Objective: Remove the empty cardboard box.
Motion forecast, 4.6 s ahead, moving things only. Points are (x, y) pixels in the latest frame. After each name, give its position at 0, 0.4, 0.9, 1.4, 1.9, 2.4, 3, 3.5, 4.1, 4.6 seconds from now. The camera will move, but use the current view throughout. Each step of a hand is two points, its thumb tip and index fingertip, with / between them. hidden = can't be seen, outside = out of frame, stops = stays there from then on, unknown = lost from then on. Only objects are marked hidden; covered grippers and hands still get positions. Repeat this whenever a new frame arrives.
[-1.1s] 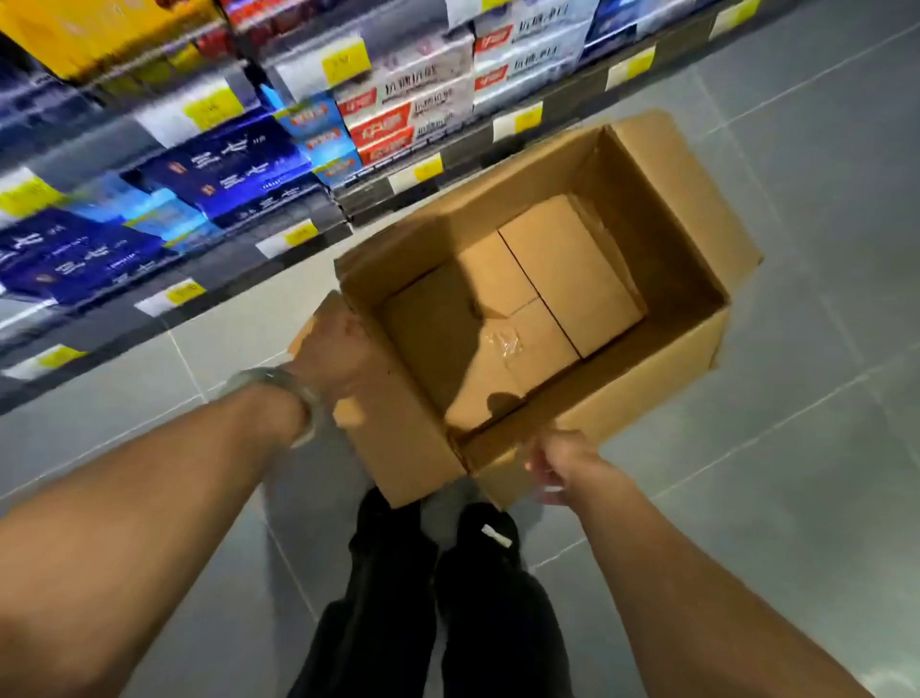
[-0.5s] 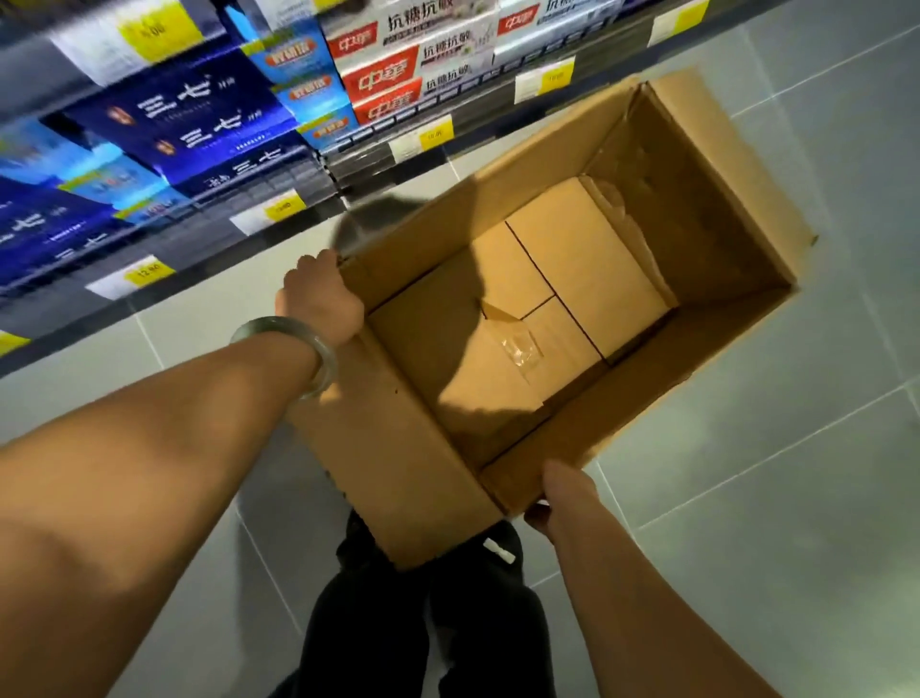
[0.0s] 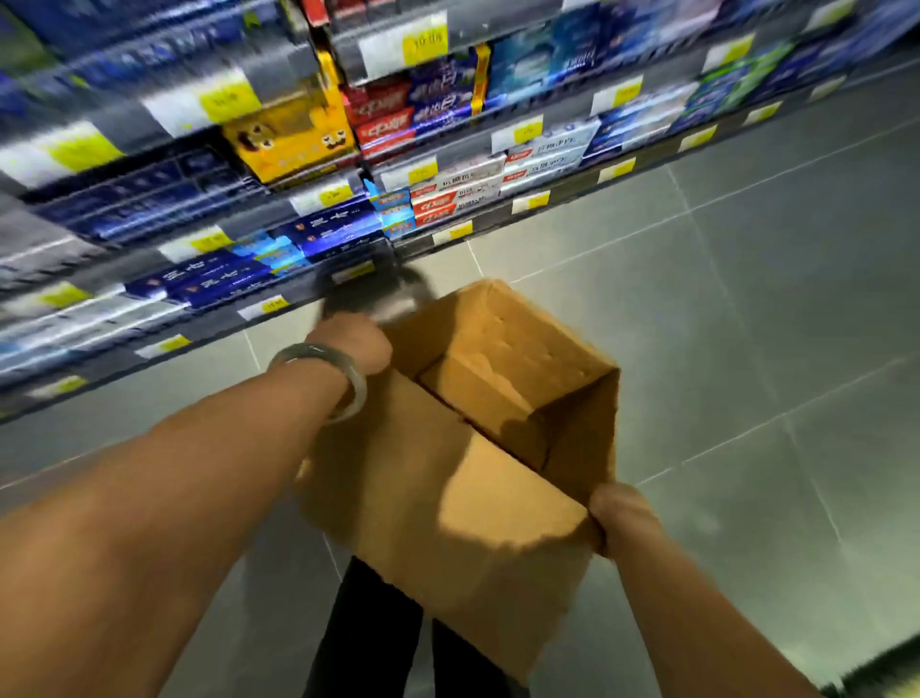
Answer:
empty brown cardboard box: (467, 446) outside outside hidden hidden hidden hidden outside outside outside
left hand: (365, 346)/(362, 353) (78, 641)/(75, 660) unknown
right hand: (591, 494)/(583, 511) (601, 690)/outside outside unknown

